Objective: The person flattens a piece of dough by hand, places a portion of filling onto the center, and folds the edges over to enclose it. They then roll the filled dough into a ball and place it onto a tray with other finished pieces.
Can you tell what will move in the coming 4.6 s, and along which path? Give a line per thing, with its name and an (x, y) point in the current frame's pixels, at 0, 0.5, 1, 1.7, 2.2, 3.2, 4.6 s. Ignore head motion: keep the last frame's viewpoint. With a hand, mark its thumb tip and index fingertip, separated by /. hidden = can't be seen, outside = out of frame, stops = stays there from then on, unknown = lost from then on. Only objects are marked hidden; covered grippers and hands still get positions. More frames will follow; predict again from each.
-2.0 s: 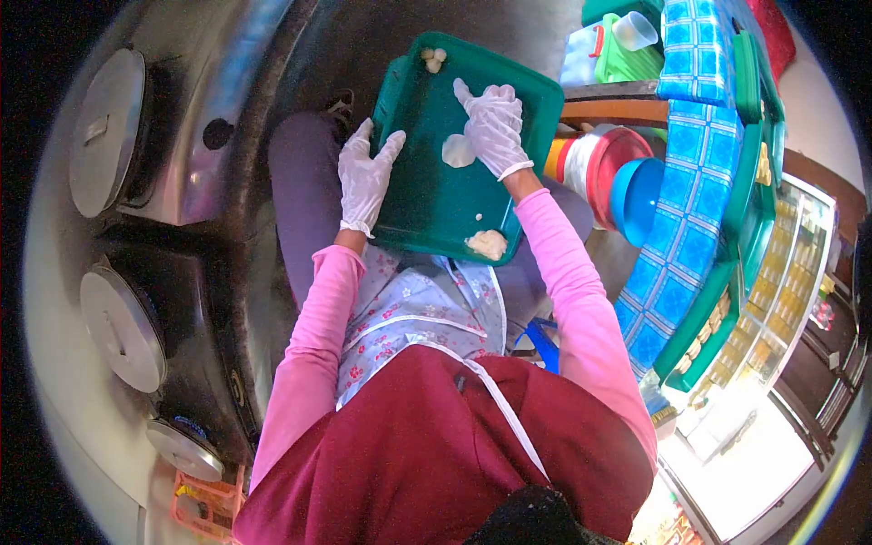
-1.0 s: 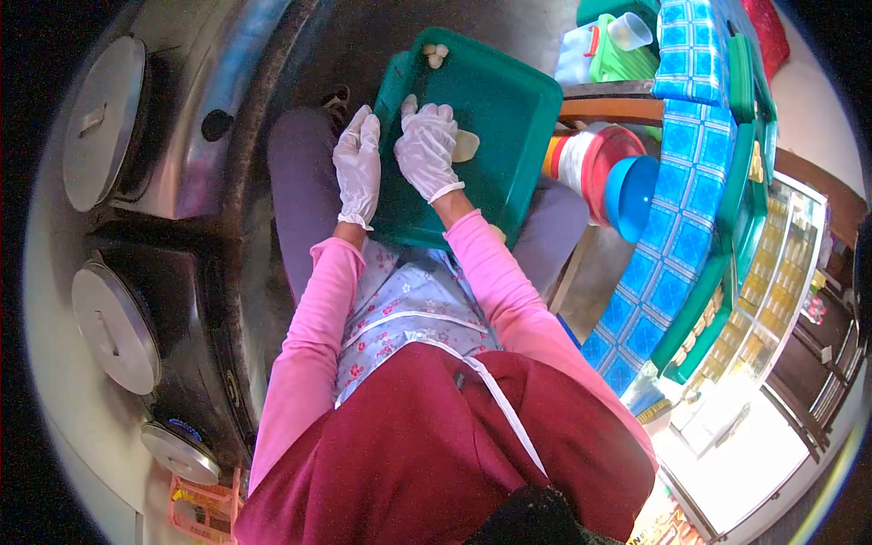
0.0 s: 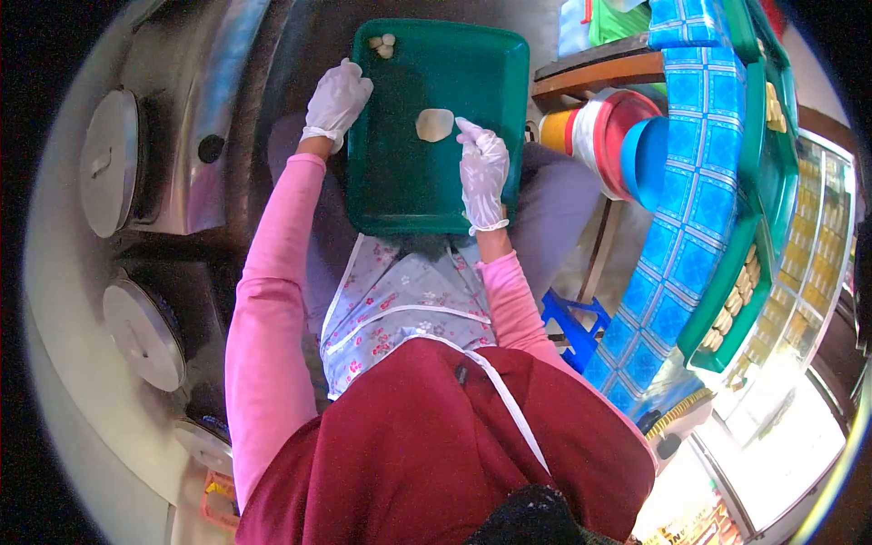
left hand: (366, 79)/(355, 76) (350, 74)/(343, 85) (330, 63)/(330, 72) (323, 57)/(329, 66) (372, 91)/(357, 80) (315, 36)/(329, 33) (367, 131)/(362, 121)
right hand: (468, 143)/(458, 123) (461, 143)/(451, 124) (455, 136)/(450, 124) (365, 74)/(363, 76) (379, 49)/(376, 53) outside (440, 117)/(438, 97)

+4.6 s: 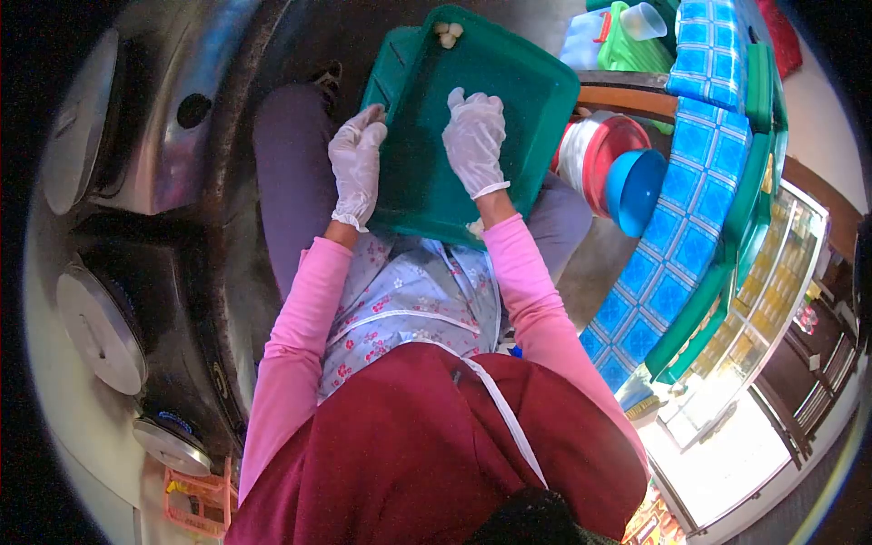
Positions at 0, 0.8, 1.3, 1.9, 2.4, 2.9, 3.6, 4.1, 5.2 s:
left hand: (385, 119)/(377, 105) (429, 79)/(395, 67) (408, 85)/(389, 79) (398, 81)/(385, 70) (402, 86)/(383, 57) (410, 64)/(394, 71) (399, 36)/(400, 41) (417, 21)/(424, 26) (601, 145)/(603, 100)
right hand: (457, 116)/(459, 94) (410, 131)/(407, 107) (411, 133)/(395, 106) (416, 117)/(432, 77) (414, 102)/(406, 69) (436, 100)/(423, 70) (447, 92)/(447, 70) (451, 38)/(442, 46) (727, 90)/(693, 87)

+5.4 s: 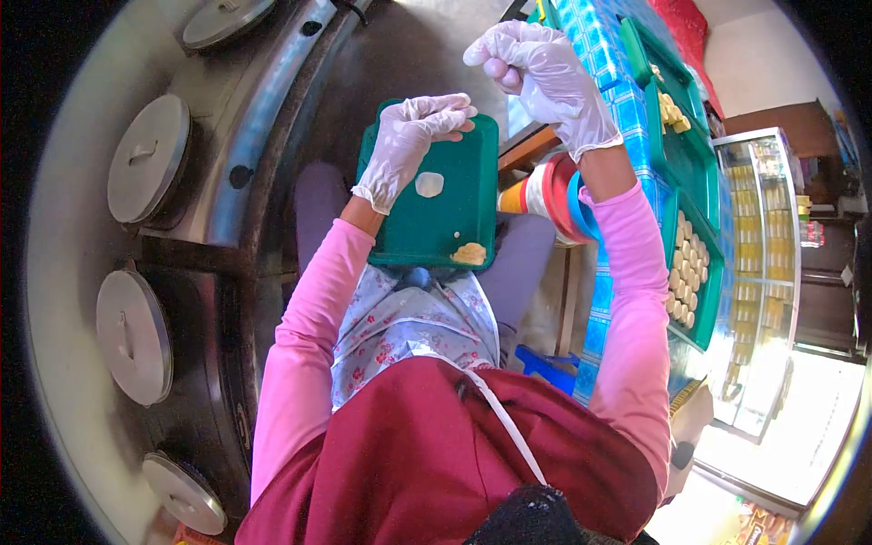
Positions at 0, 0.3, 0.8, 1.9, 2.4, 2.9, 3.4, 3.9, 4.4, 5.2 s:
left hand: (460, 113)/(463, 101) (450, 130)/(442, 106) (411, 205)/(409, 180) (411, 208)/(405, 183) (410, 207)/(405, 184) (410, 210)/(405, 185) (409, 208)/(405, 186) (414, 210)/(408, 191) (540, 185)/(546, 156) (528, 175)/(537, 141)
right hand: (496, 40)/(481, 53) (516, 27)/(498, 39) (599, 15)/(584, 15) (626, 79)/(618, 77) (633, 84)/(632, 86) (613, 65)/(612, 64) (593, 57)/(563, 78) (608, 101)/(557, 95) (620, 136)/(576, 119) (605, 158)/(566, 137)

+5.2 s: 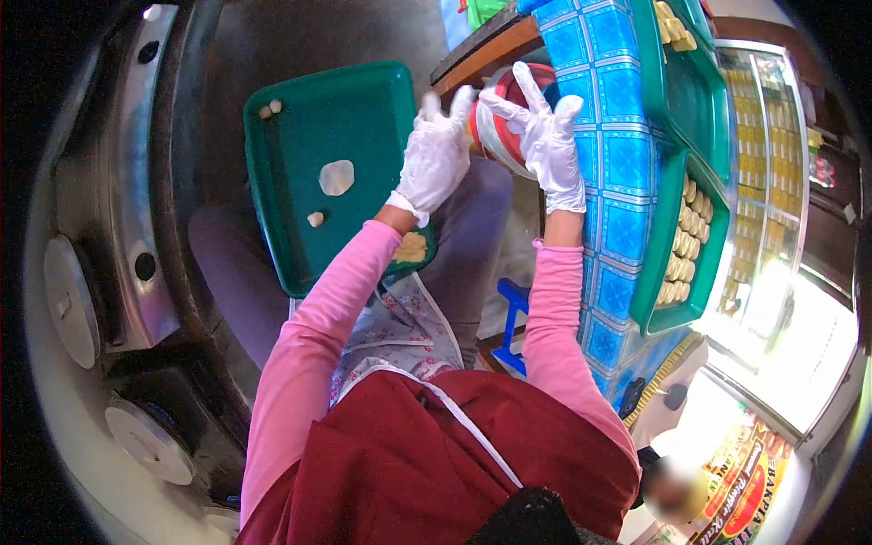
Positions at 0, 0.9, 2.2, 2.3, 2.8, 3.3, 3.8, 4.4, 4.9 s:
left hand: (457, 139)/(463, 89) (349, 42)/(415, 31) (284, 203)/(307, 169) (316, 232)/(286, 182) (147, 349)/(171, 276) (138, 331)/(161, 256) (154, 310)/(171, 264) (334, 223)/(313, 189) (366, 216)/(348, 173)
right hand: (570, 100)/(504, 78) (508, 130)/(525, 103) (501, 155)/(403, 135) (458, 167)/(363, 157) (203, 340)/(211, 379) (343, 148)/(358, 119) (321, 146)/(296, 108) (362, 180)/(331, 153) (381, 202)/(367, 179)

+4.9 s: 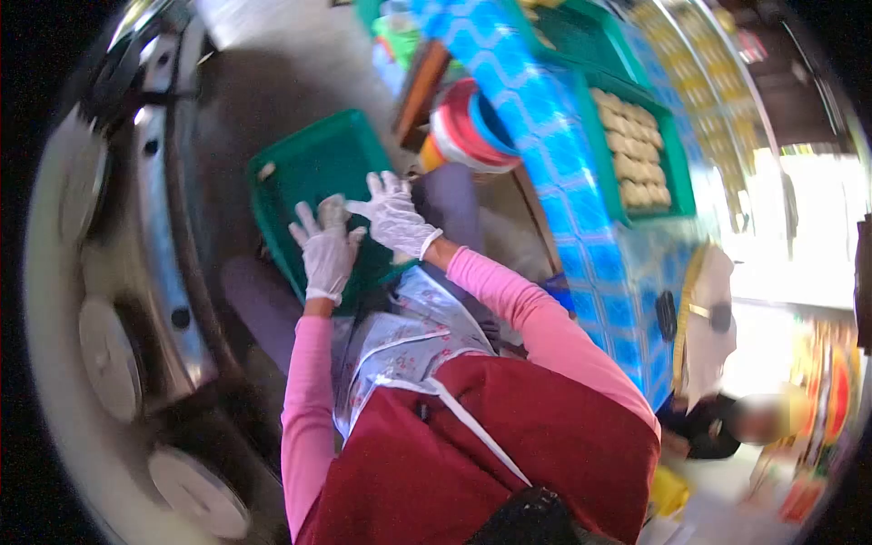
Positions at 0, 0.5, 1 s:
left hand: (361, 231)/(337, 200) (329, 222)/(317, 220) (324, 220)/(321, 226)
right hand: (369, 213)/(352, 198) (569, 13)/(568, 14) (539, 34)/(551, 46)

